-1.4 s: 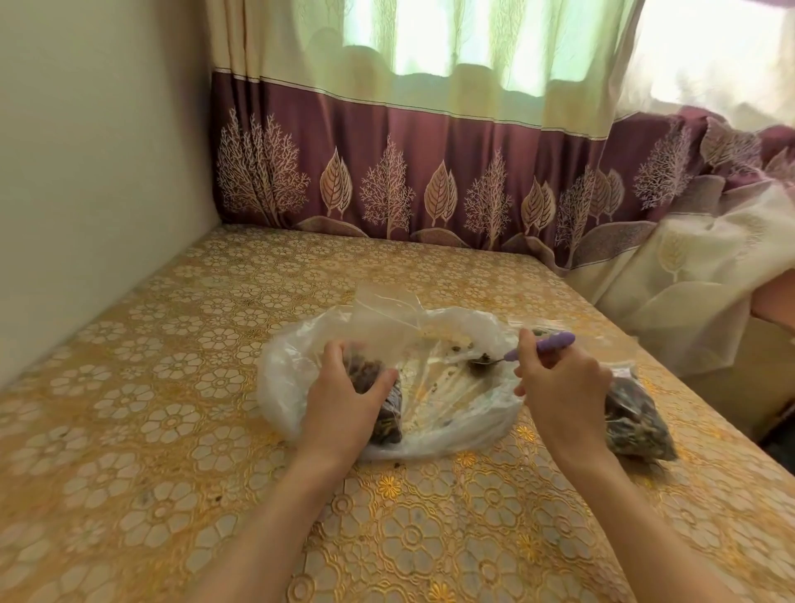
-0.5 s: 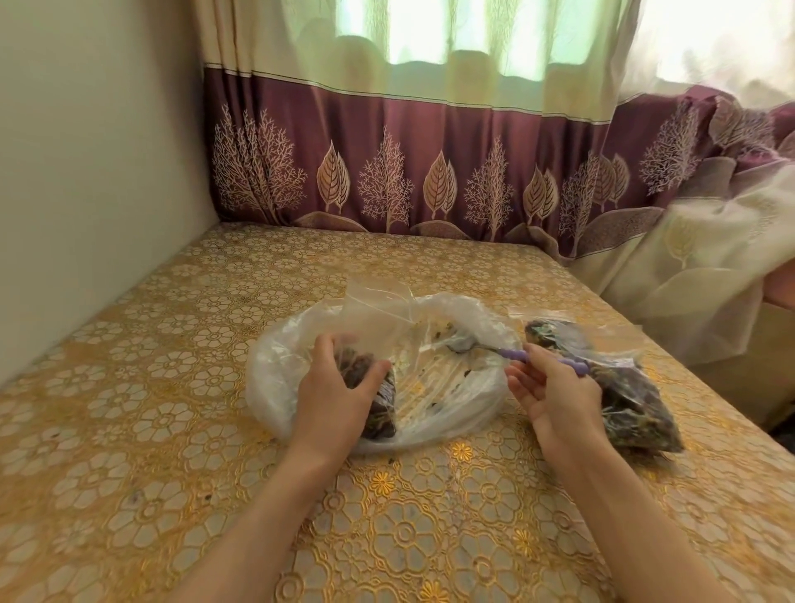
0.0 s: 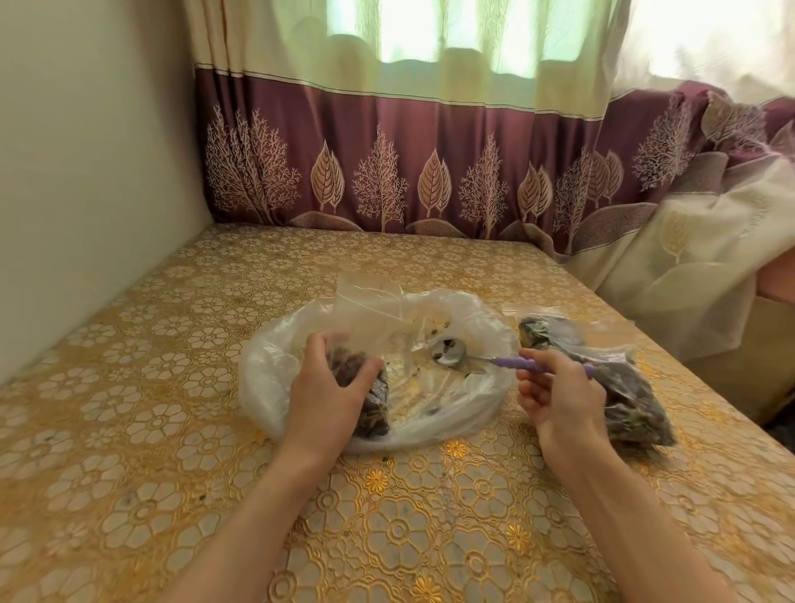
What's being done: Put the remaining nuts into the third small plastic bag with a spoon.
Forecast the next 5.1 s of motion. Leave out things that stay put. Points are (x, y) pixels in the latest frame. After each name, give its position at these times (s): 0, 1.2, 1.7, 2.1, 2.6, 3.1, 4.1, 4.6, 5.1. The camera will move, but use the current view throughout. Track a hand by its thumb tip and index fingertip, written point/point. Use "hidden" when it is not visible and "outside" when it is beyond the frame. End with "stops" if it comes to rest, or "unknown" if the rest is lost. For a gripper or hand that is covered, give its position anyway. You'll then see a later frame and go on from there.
metal spoon with purple handle: (507, 362) (498, 257) (496, 333) (515, 323) (505, 320) (495, 353) (497, 341) (487, 351) (481, 364)
right hand: (523, 357)/(512, 359) (523, 255)/(507, 250) (504, 298)/(498, 312) (526, 288)/(517, 304) (507, 279)/(504, 294) (492, 318)/(494, 339) (514, 316)/(511, 327) (501, 323)/(501, 332) (494, 335)/(491, 345)

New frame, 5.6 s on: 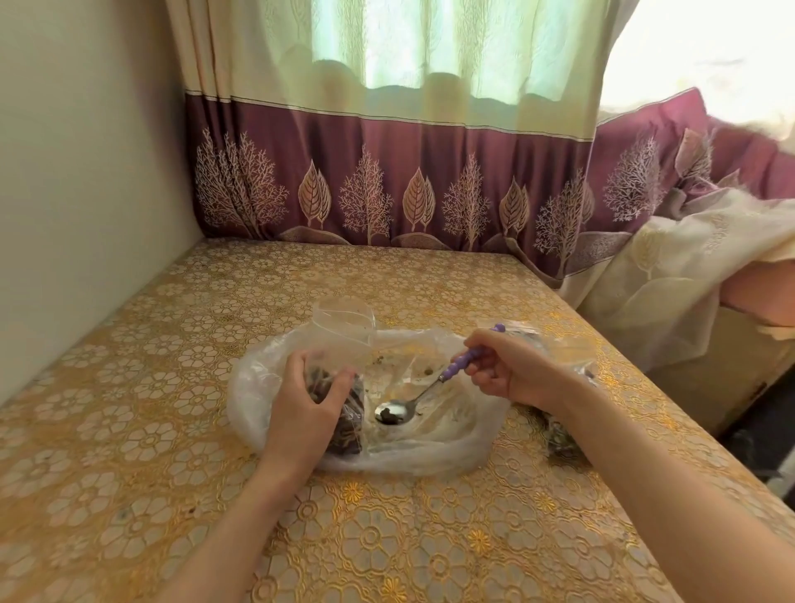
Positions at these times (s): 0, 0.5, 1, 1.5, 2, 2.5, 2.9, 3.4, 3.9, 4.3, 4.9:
metal spoon with purple handle: (445, 375) (464, 264) (438, 263) (484, 335) (482, 356) (504, 337) (475, 269) (473, 283) (481, 336) (470, 329) (365, 382)
small clear zip bag partly filled with nuts: (339, 378) (343, 378) (342, 379) (342, 382) (343, 383) (343, 382) (343, 380) (343, 380) (342, 380) (323, 333) (195, 360)
left hand: (351, 366)/(332, 348) (367, 371)/(340, 353) (367, 374)/(338, 353) (361, 371)/(336, 351) (362, 369)/(336, 349) (361, 369)/(337, 349) (362, 370)/(339, 350) (362, 370)/(339, 349) (363, 369)/(338, 350) (323, 317)/(326, 311) (210, 333)/(229, 346)
right hand: (458, 348)/(454, 367) (493, 243)/(482, 257) (462, 242)/(447, 252) (494, 312)/(478, 337) (502, 339)/(483, 357) (525, 328)/(503, 341) (506, 249)/(487, 272) (496, 269)/(476, 278) (476, 335)/(468, 332) (494, 309)/(467, 330) (383, 345)/(367, 387)

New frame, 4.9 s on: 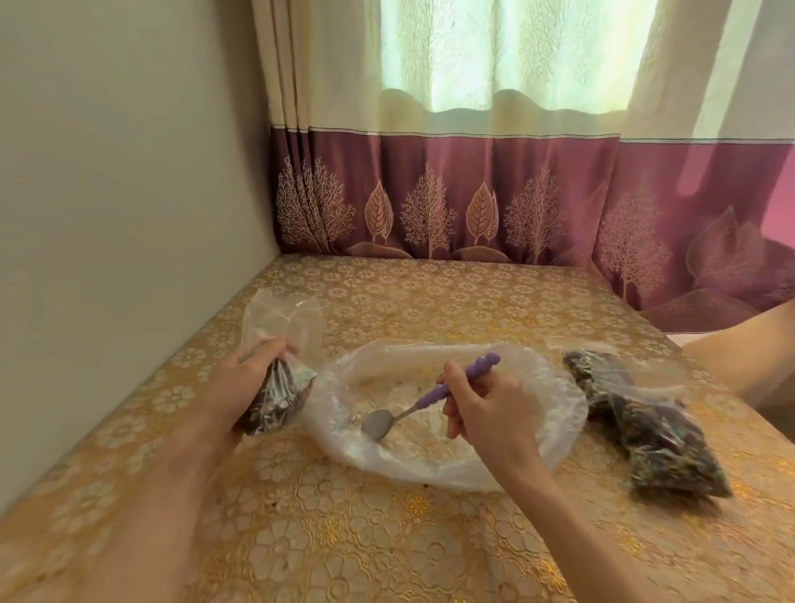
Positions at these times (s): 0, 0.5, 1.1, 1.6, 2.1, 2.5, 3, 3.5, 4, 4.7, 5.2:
metal spoon with purple handle: (431, 397) (407, 405) (417, 408) (434, 398) (461, 311) (397, 325) (434, 356) (408, 372) (401, 381) (440, 349) (380, 301)
small clear zip bag partly filled with nuts: (278, 367) (295, 394) (296, 378) (291, 376) (317, 398) (313, 408) (287, 395) (299, 401) (310, 389) (297, 388) (306, 404)
large translucent white plastic bag: (441, 414) (445, 412) (439, 401) (438, 400) (435, 409) (435, 409) (435, 409) (433, 406) (429, 411) (418, 396) (409, 401)
left hand: (291, 343)/(307, 355) (310, 363)/(333, 371) (305, 347)/(333, 346) (295, 338)/(316, 336) (332, 370)/(337, 368) (334, 372)/(338, 373) (298, 343)/(313, 370) (309, 347)/(313, 373) (317, 343)/(344, 347) (303, 339)/(296, 333) (312, 348)/(320, 351)
right hand: (449, 361)/(434, 402) (418, 376)/(397, 414) (434, 397)/(418, 417) (462, 382)/(433, 402) (496, 291)/(462, 317) (422, 305)/(398, 324) (455, 336)/(429, 361) (425, 352)/(404, 378) (423, 367)/(399, 387) (468, 332)/(438, 350) (404, 286)/(381, 303)

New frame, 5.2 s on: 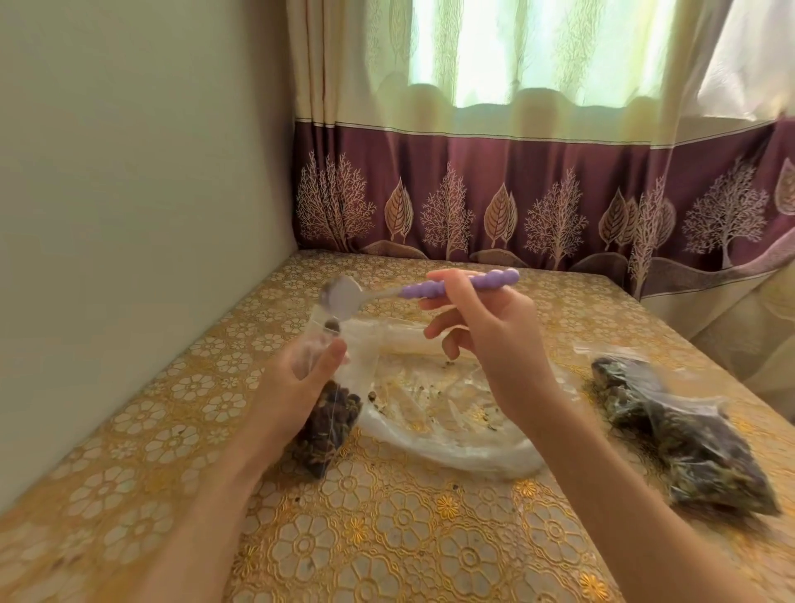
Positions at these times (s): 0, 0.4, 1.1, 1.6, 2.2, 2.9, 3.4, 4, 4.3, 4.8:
metal spoon with purple handle: (420, 290) (471, 326) (443, 383) (416, 385) (452, 325) (453, 310) (406, 367) (401, 373) (419, 374) (427, 271)
small clear zip bag partly filled with nuts: (334, 395) (312, 391) (316, 395) (314, 394) (313, 392) (306, 391) (303, 392) (292, 387) (294, 383) (305, 386)
large translucent white plastic bag: (447, 397) (447, 397) (446, 393) (448, 391) (444, 399) (444, 399) (443, 394) (434, 384) (434, 388) (437, 392)
left hand: (346, 337)/(347, 343) (321, 334)/(336, 367) (320, 336)/(343, 358) (319, 330)/(344, 356) (321, 331)/(343, 353) (318, 340)/(333, 343) (298, 330)/(331, 342) (287, 322)/(318, 330) (289, 323)/(321, 330) (325, 336)/(330, 333)
right hand: (445, 275)/(421, 292) (501, 299)/(471, 328) (466, 361)/(440, 388) (429, 373)/(408, 388) (483, 309)/(453, 325) (481, 290)/(452, 314) (423, 343)/(398, 376) (419, 370)/(400, 376) (442, 372)/(426, 379) (464, 251)/(430, 274)

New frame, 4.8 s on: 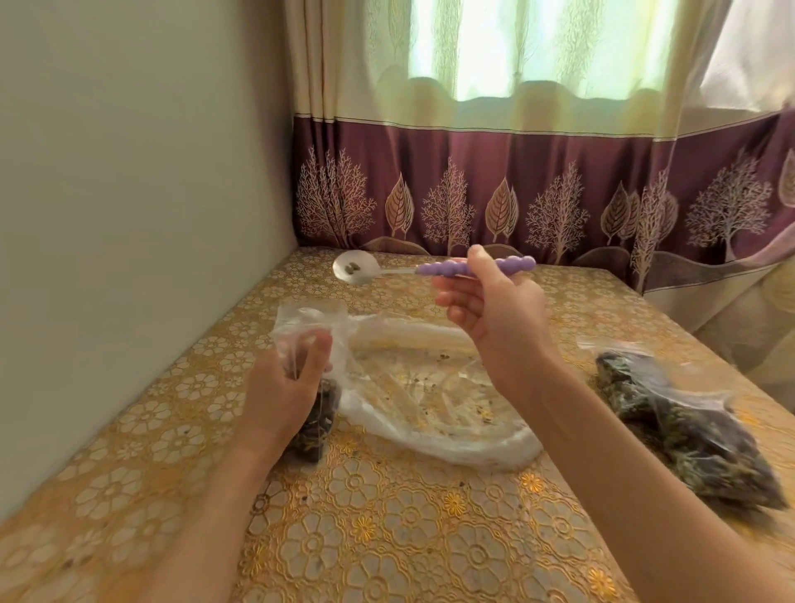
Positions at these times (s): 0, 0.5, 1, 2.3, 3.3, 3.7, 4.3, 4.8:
metal spoon with purple handle: (432, 269) (488, 280) (603, 389) (595, 293) (514, 359) (445, 420) (436, 423) (571, 343)
small clear zip bag partly filled with nuts: (311, 385) (308, 383) (287, 381) (281, 376) stops
large translucent white plastic bag: (441, 390) (441, 390) (441, 390) (481, 385) (493, 410) (484, 414) (497, 404) (472, 414)
left hand: (330, 335)/(334, 331) (331, 338)/(321, 336) (314, 329)/(309, 327) (543, 418)/(506, 349) (402, 343)/(383, 283) (393, 326)/(405, 298) (447, 318)/(466, 323) (374, 328)/(407, 313)
right hand: (469, 248)/(435, 272) (528, 250)/(491, 283) (547, 340)/(557, 359) (520, 303)/(558, 296) (520, 364)/(497, 378) (441, 425)/(409, 380) (446, 425)/(408, 388) (527, 314)/(516, 307)

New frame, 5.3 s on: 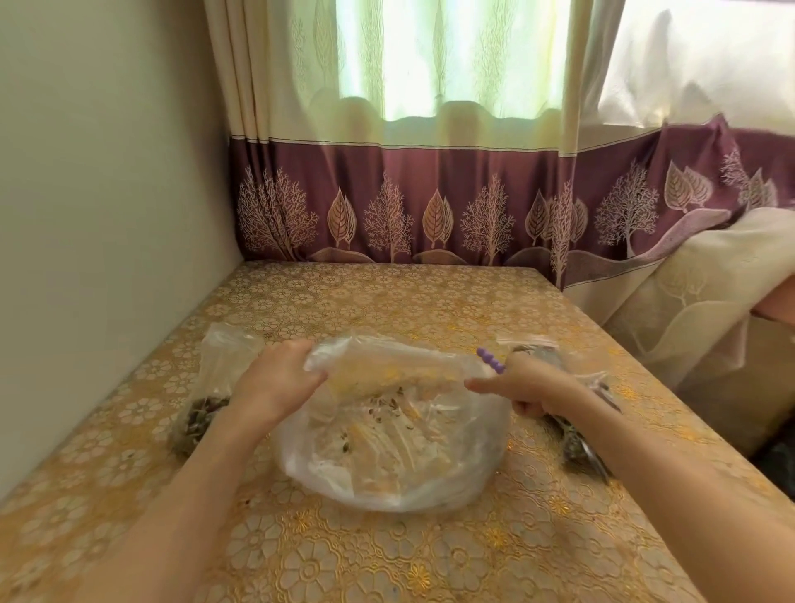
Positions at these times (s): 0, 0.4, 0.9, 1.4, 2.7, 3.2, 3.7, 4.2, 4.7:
metal spoon with purple handle: (537, 400) (560, 405) (468, 397) (467, 420) (453, 461) (460, 423) (591, 381) (520, 400) (494, 424)
large translucent white plastic bag: (393, 423) (399, 412) (412, 430) (406, 410) (404, 419) (402, 422) (398, 421) stops
left hand: (326, 366)/(315, 368) (289, 351)/(300, 335) (360, 433)/(367, 372) (346, 413)/(342, 436) (364, 333)/(366, 334) (359, 344)/(362, 342) (358, 343)/(362, 339) (353, 330)/(356, 329) (364, 313)/(370, 313)
right hand: (468, 386)/(494, 396) (526, 376)/(519, 377) (449, 391)/(432, 405) (445, 423)/(464, 443) (426, 455)/(415, 447) (432, 417)/(453, 440) (584, 300)/(603, 352) (539, 338)/(513, 381) (499, 379)/(488, 427)

